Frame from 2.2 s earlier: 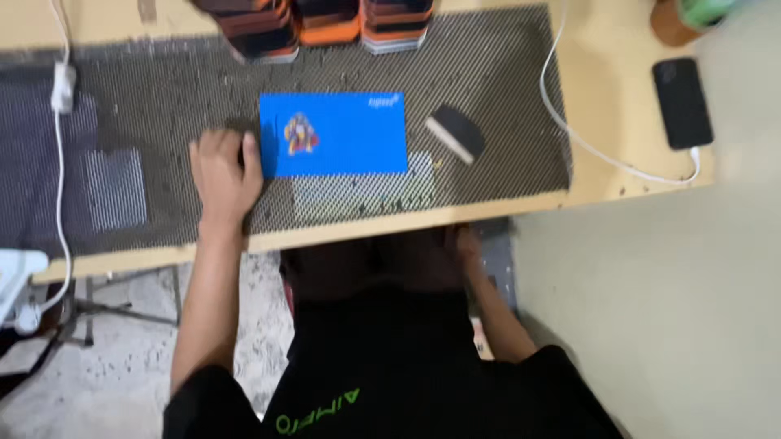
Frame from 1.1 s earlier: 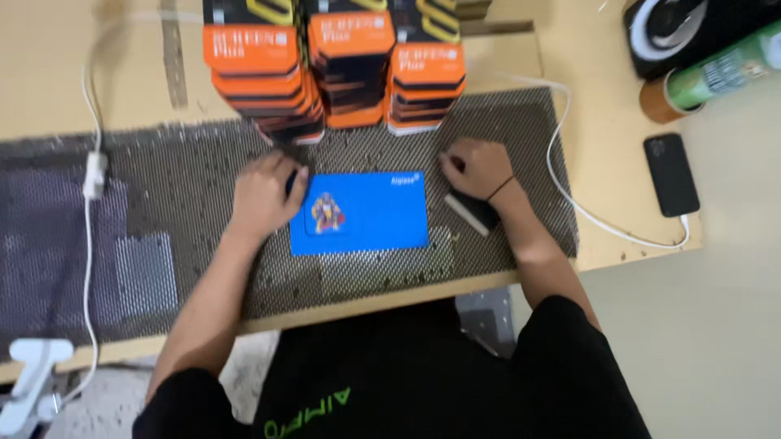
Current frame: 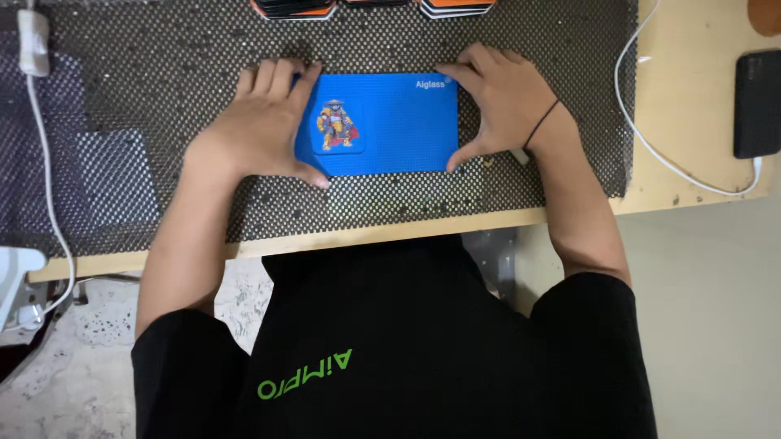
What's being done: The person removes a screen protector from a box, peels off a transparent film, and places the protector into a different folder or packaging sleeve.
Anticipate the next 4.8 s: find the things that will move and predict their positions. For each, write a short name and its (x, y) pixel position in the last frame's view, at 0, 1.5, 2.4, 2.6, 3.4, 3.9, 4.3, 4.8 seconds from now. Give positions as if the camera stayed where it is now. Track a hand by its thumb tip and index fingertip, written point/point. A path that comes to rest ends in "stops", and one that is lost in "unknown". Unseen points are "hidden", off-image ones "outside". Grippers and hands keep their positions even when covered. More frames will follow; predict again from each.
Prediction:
black hinged tin box with yellow logo: hidden hidden hidden hidden outside (353, 121) (358, 124) (370, 80)
orange cardboard end sleeve: hidden hidden hidden hidden (531, 16) (365, 180) (371, 177) (422, 99)
left hand: (327, 193)/(321, 63) (324, 191)/(322, 81) (330, 185)/(325, 65) (329, 186)/(324, 63) (339, 160)/(323, 62) (326, 68)/(325, 28) (333, 62)/(330, 31) (313, 63)/(288, 34)
right hand: (448, 174)/(439, 65) (444, 162)/(434, 65) (437, 77)/(440, 45) outside (541, 65)/(551, 16) (389, 187)/(378, 188) (395, 212)/(357, 141) (407, 161)/(403, 55)

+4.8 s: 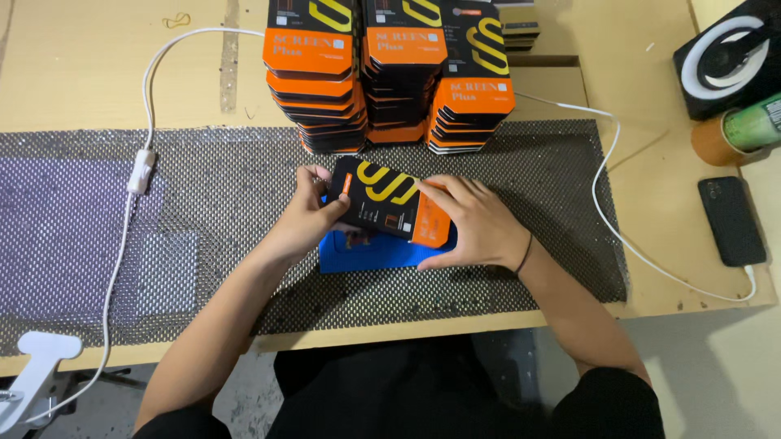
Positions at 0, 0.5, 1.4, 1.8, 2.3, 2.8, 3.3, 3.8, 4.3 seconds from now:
black hinged tin box with yellow logo: (389, 202) (390, 222) (390, 230) (376, 224) (396, 233) (387, 231) stops
orange cardboard end sleeve: (432, 219) (430, 225) (450, 227) (506, 185) (515, 178) stops
left hand: (347, 192)/(330, 173) (363, 208)/(330, 192) (387, 269)/(393, 200) (373, 261)/(377, 199) (368, 275)/(382, 202) (347, 224)/(362, 187) (417, 282)/(419, 246) (412, 281)/(414, 253) (411, 280)/(413, 255)
right hand: (420, 268)/(416, 186) (416, 264)/(408, 194) (442, 265)/(425, 192) (489, 224)/(494, 159) (432, 254)/(423, 211) (428, 258)/(416, 233) (427, 240)/(421, 221) (426, 229)/(421, 225) (427, 228)/(424, 225)

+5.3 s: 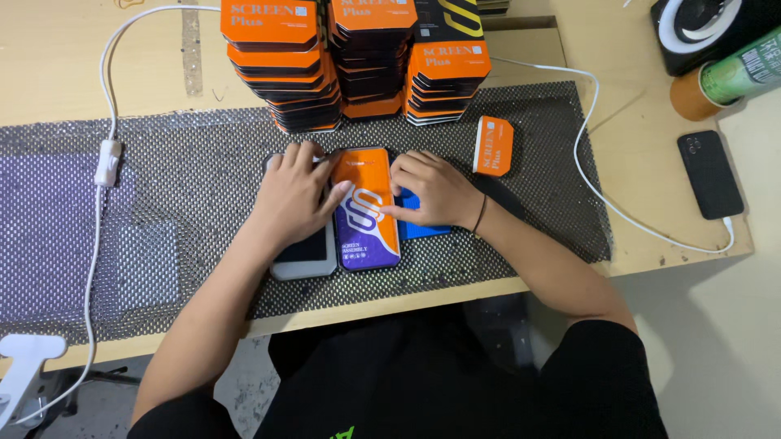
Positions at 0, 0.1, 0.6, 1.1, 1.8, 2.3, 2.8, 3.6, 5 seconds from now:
black hinged tin box with yellow logo: (338, 210) (336, 210) (324, 218) stops
orange and purple pouch: (365, 207) (365, 207) (366, 208) (361, 201) (379, 156) (369, 179) (361, 188) (350, 192) (344, 192)
left hand: (344, 185)/(335, 158) (349, 189)/(337, 157) (341, 159)/(331, 157) (329, 151)/(326, 154) (353, 179)/(336, 138) (369, 202)/(354, 137) (377, 209)/(348, 141) (360, 214)/(382, 162) (388, 210)/(389, 190)
right hand: (382, 210)/(401, 195) (382, 209)/(402, 194) (382, 209)/(401, 194) (379, 207)/(377, 139) (393, 179)/(387, 152) (405, 193)/(396, 163) (429, 178)/(417, 158) (421, 178)/(421, 176) (438, 157)/(438, 121)

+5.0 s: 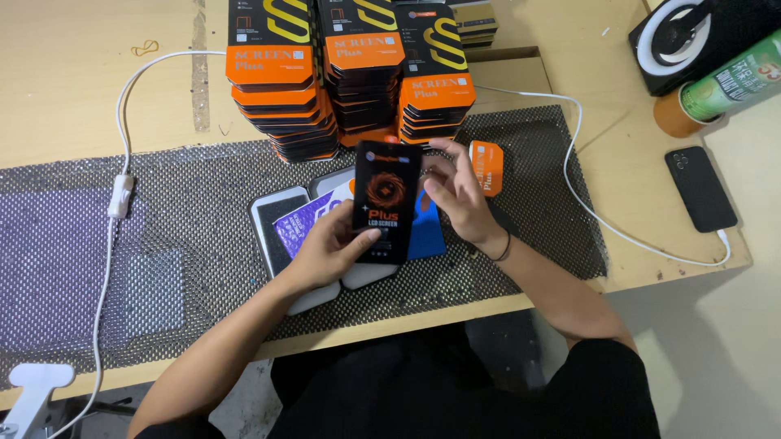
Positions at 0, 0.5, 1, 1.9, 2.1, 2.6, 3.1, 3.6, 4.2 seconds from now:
black glass screen panel: (386, 202) (357, 179) (364, 166) (361, 167) (358, 168) (357, 167) (350, 157) stops
transparent printed film: (386, 202) (357, 179) (364, 166) (361, 167) (358, 168) (352, 176) (363, 206) (397, 202) (403, 204)
left hand: (384, 232)/(385, 213) (359, 206)/(353, 187) (381, 226)/(371, 207) (376, 221)/(367, 204) (377, 219)/(370, 206) (373, 220)/(365, 205) (365, 212)/(352, 188) (360, 211)/(346, 183) (358, 216)/(341, 174)
right hand: (430, 181)/(429, 147) (386, 235)/(374, 218) (394, 223)/(382, 213) (369, 118)/(363, 85) (357, 109)/(349, 92) (358, 151)/(351, 151) (391, 243)/(387, 243) (453, 208)/(453, 201) (468, 207)/(471, 198)

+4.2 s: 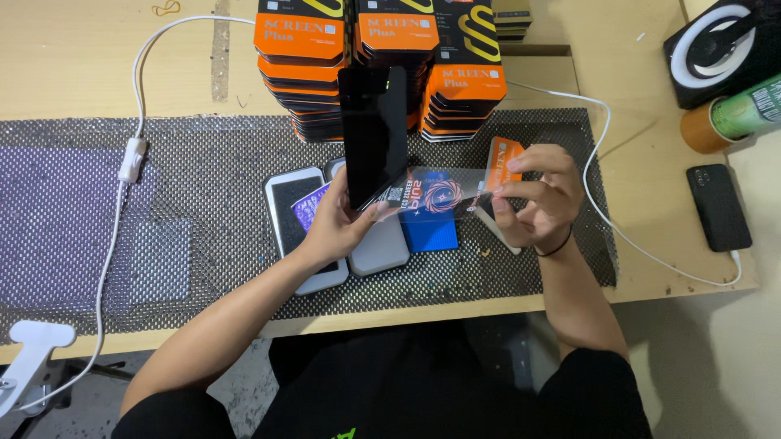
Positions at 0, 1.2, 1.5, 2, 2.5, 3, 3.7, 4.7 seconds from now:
black glass screen panel: (375, 137) (378, 142) (373, 137) (378, 141) (362, 125) (363, 128) (370, 123) (396, 151)
transparent printed film: (427, 193) (426, 201) (424, 200) (421, 200) (375, 224) (339, 224) (336, 216) (397, 149)
left hand: (377, 201)/(364, 157) (383, 211)/(369, 156) (383, 208)/(366, 154) (384, 210)/(370, 161) (369, 199)/(358, 152) (356, 230)/(348, 174) (336, 185)/(312, 203) (387, 212)/(387, 166)
right hand: (494, 202)/(498, 193) (491, 208)/(491, 202) (485, 208)/(485, 203) (477, 212)/(476, 207) (377, 286)/(373, 280) (271, 282)/(263, 267) (297, 223)/(289, 208) (428, 66)/(438, 70)

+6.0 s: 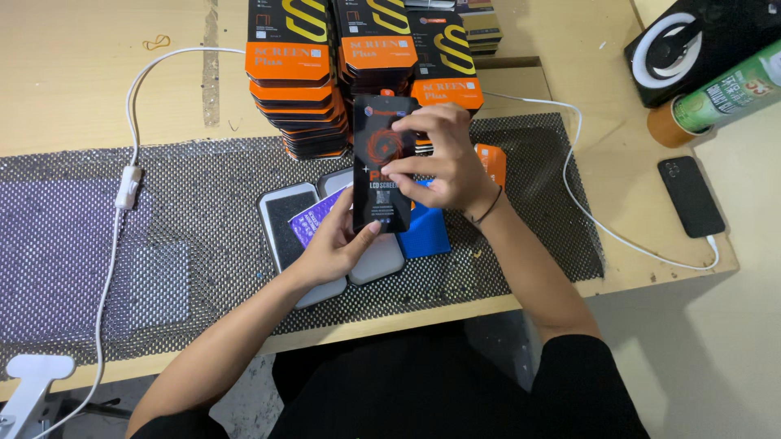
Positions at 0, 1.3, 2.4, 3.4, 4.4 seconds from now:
blue Aiglass mat: (398, 222) (398, 222) (398, 222) (380, 221) (379, 236)
black hinged tin box with yellow logo: (332, 234) (333, 229) (214, 194) (207, 198) (207, 198)
orange and purple pouch: (351, 213) (354, 213) (184, 231) (171, 235) (171, 235)
black glass screen panel: (383, 163) (464, 154) (429, 206) (454, 203) (434, 247)
transparent printed film: (383, 163) (464, 154) (429, 206) (454, 203) (434, 247)
left hand: (376, 222)/(377, 179) (400, 296)/(405, 236) (275, 225)/(263, 226) (330, 253)/(345, 198) (332, 203)/(329, 180)
right hand: (388, 175)/(387, 170) (488, 129)/(480, 103) (434, 177)/(422, 139) (453, 171)/(433, 139) (421, 212)/(393, 191)

